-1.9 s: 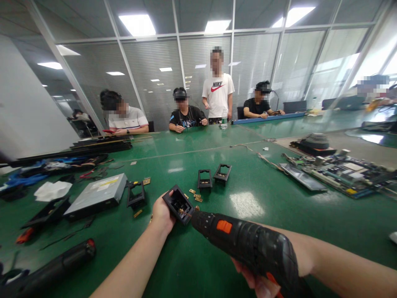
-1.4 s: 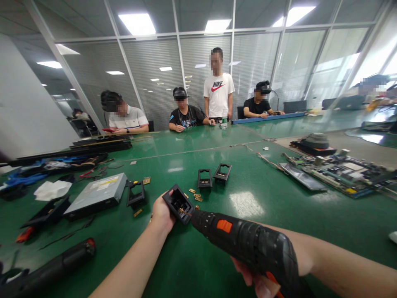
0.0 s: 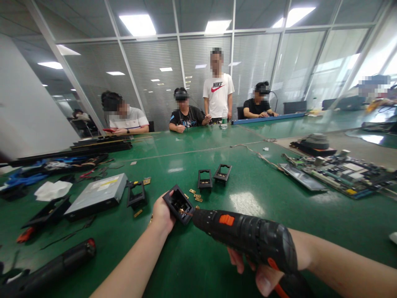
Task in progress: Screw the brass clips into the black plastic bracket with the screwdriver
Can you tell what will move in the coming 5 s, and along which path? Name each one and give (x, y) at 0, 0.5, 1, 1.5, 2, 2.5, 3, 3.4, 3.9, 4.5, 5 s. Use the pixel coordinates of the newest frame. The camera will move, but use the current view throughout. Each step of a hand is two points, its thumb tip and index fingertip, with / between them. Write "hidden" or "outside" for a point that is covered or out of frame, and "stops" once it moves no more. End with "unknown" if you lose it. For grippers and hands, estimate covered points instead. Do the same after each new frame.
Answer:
right hand: outside/(244, 270) outside/(244, 272) outside/(251, 279) outside/(253, 278) outside/(254, 281) outside/(255, 281) outside/(257, 279) outside/(253, 279) outside/(255, 278) outside/(259, 279) outside/(261, 278)

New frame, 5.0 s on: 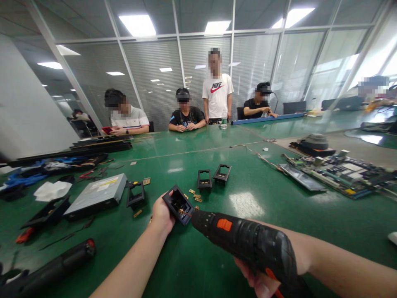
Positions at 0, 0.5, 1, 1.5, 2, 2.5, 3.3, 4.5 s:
right hand: outside/(261, 279) outside/(258, 281) outside/(261, 281) outside/(263, 277) outside/(259, 279) outside/(252, 279) outside/(253, 279) outside/(260, 279)

